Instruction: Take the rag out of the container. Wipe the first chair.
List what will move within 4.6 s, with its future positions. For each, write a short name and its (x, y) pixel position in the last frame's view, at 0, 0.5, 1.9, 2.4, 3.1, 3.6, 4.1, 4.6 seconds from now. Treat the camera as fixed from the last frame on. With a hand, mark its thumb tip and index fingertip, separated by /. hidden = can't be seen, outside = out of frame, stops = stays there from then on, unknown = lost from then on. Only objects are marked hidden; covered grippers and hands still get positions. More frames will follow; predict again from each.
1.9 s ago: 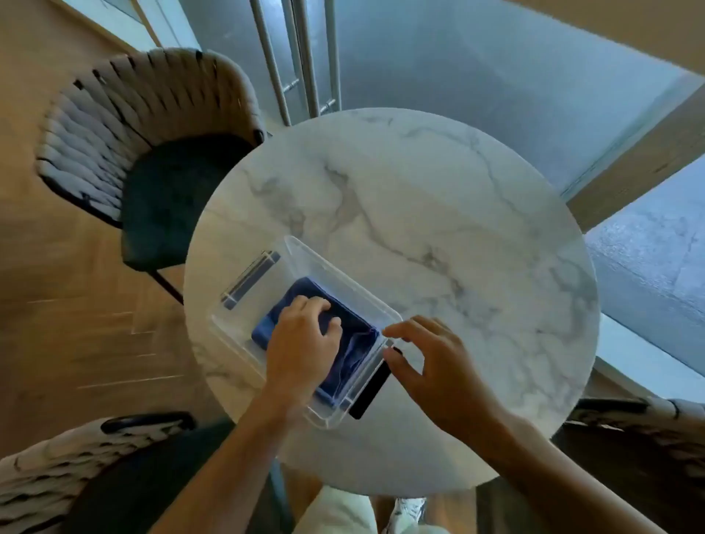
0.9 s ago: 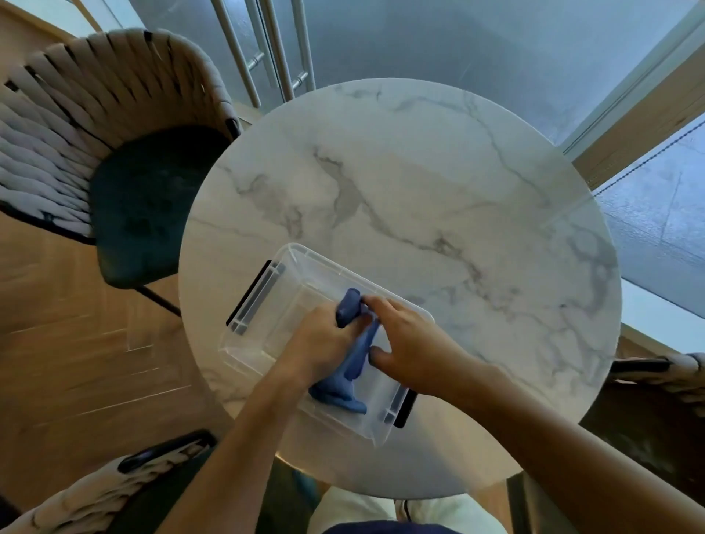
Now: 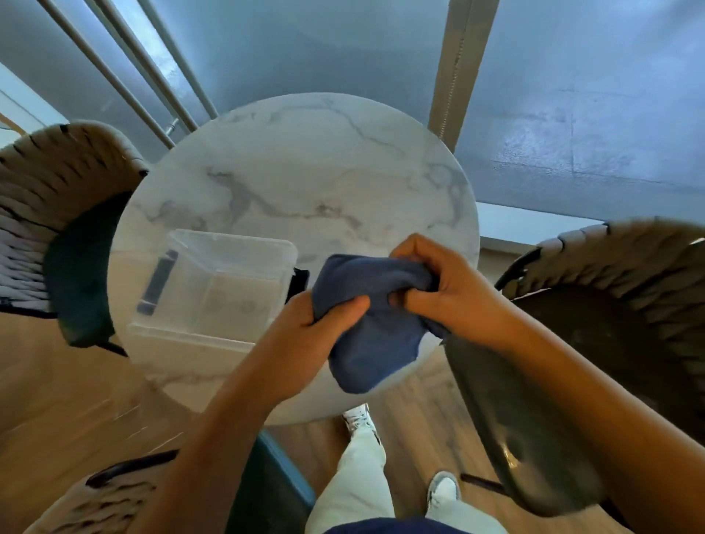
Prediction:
blue rag: (374, 317) (562, 419) (479, 346) (484, 344) (506, 359) (521, 348) (536, 337) (564, 320)
left hand: (379, 304)/(370, 325) (556, 395)/(557, 399) (503, 349)/(480, 332) (509, 333)/(481, 324) (533, 380)/(518, 355) (550, 367)/(534, 343) (566, 355)/(548, 333) (589, 340)/(579, 317)
right hand: (393, 295)/(386, 275) (605, 394)/(613, 362) (612, 342)/(610, 329) (619, 334)/(621, 319) (624, 337)/(627, 321) (618, 340)/(621, 323) stops

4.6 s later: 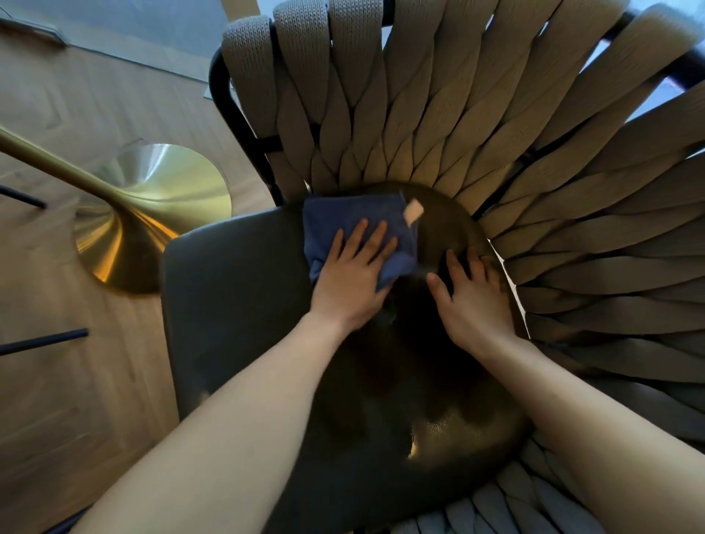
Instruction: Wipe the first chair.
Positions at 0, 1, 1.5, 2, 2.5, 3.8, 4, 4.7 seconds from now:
blue rag: (361, 238) (428, 217) (429, 224) (319, 256) (183, 367) (205, 358) (229, 364) (239, 312)
left hand: (391, 274)/(390, 234) (465, 254)/(467, 215) (475, 247)/(461, 209) (339, 289)/(349, 252) (234, 364)/(197, 341) (267, 355)/(234, 332) (269, 398)/(255, 354) (289, 332)/(268, 296)
right hand: (432, 273)/(449, 248) (488, 298)/(506, 274) (491, 298)/(507, 279) (442, 297)/(461, 274) (428, 312)/(448, 284) (435, 283)/(451, 257) (436, 283)/(450, 258) (466, 360)/(493, 335)

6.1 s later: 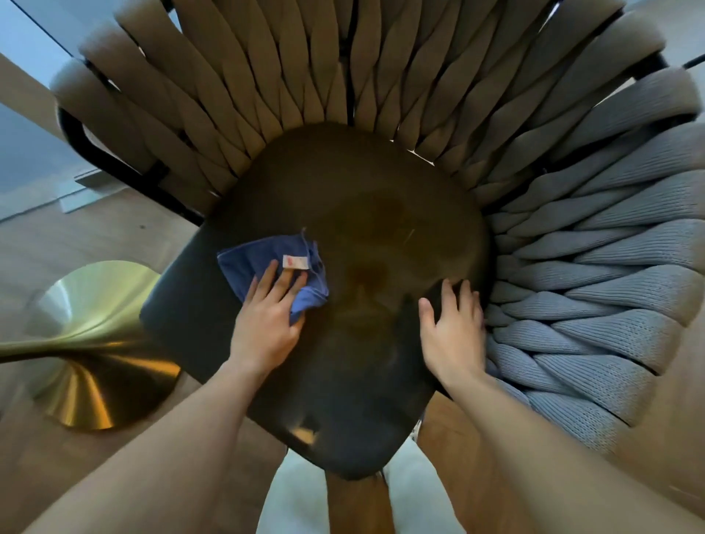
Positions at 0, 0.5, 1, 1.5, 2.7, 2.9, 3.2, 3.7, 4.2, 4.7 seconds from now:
blue rag: (274, 272) (309, 243) (326, 224) (391, 185) (194, 279) (267, 240) (267, 232) (246, 237) (293, 223) (320, 224)
left hand: (303, 306)/(298, 266) (333, 279)/(332, 238) (350, 261)/(348, 220) (421, 210)/(418, 177) (246, 254)/(216, 250) (323, 241)/(297, 213) (304, 261)/(288, 229) (291, 236)/(263, 215) (334, 239)/(314, 208) (373, 230)/(348, 202)

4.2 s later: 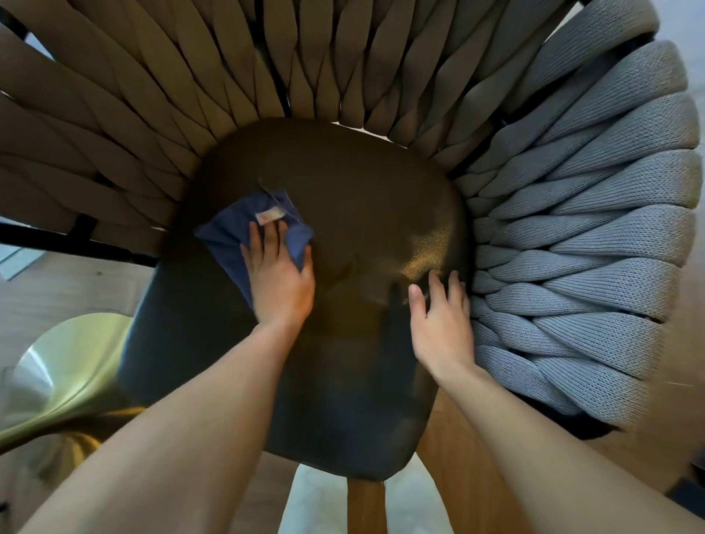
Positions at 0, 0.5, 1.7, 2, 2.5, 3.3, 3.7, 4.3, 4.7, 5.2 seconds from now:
blue rag: (254, 241) (284, 235) (173, 341) (259, 349) (275, 350) (284, 293) (370, 330) (193, 376) (298, 397) (304, 410)
left hand: (303, 247)/(273, 218) (342, 227)/(307, 202) (228, 314)/(188, 309) (291, 390)/(285, 345) (314, 380)/(298, 338) (344, 288)/(309, 259) (394, 380)/(404, 339) (240, 399)/(223, 363) (357, 387)/(320, 364) (308, 469)/(322, 424)
right hand: (415, 285)/(434, 270) (424, 283)/(440, 268) (409, 313)/(427, 296) (407, 312)/(421, 297) (412, 312)/(421, 297) (423, 308)/(433, 288) (451, 300)/(471, 276) (426, 334)/(442, 306) (425, 333)/(439, 308) (413, 348)/(428, 316)

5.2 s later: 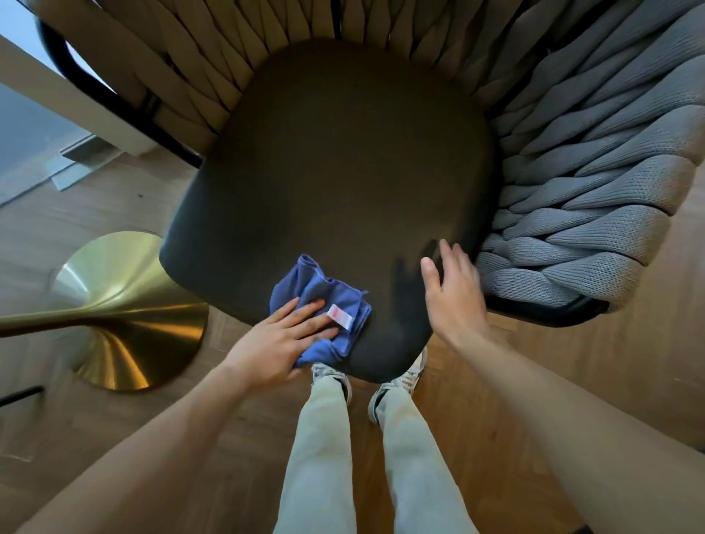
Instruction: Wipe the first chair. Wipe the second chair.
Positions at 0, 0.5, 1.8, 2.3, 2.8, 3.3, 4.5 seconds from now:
blue rag: (318, 310) (181, 286) (260, 315) outside outside outside outside
left hand: (316, 359)/(333, 327) (184, 278)/(188, 288) (264, 316)/(277, 315) outside/(244, 510) outside outside outside
right hand: (428, 259)/(445, 239) (416, 276)/(432, 254) (339, 320)/(343, 298) (301, 438)/(301, 398) outside outside outside

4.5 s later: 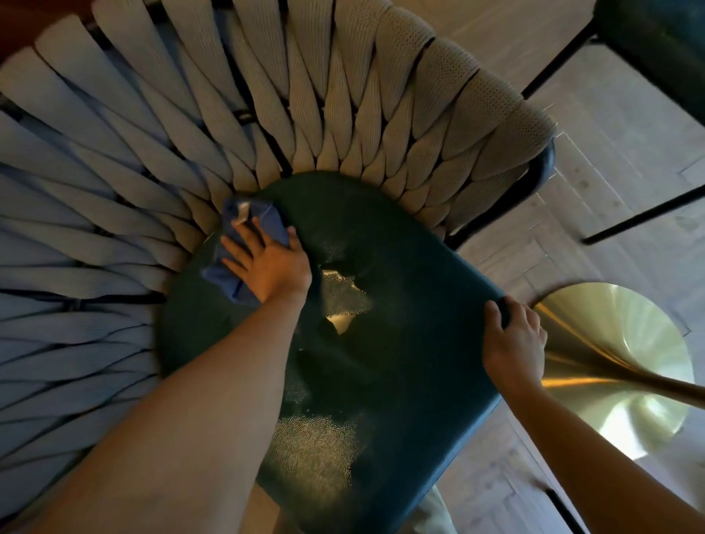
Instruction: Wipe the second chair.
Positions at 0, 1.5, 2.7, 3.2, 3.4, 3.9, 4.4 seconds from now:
blue rag: (247, 249) (309, 252) (300, 279) (229, 294) (308, 323) (359, 350) (385, 356)
left hand: (289, 230)/(250, 218) (343, 256)/(319, 229) (295, 311)/(315, 276) (272, 287)/(237, 272) (321, 355)/(325, 314) (366, 386)/(372, 343) (391, 395)/(400, 351)
right hand: (493, 301)/(506, 293) (495, 302)/(506, 293) (499, 305)/(507, 296) (502, 323)/(517, 312) stops

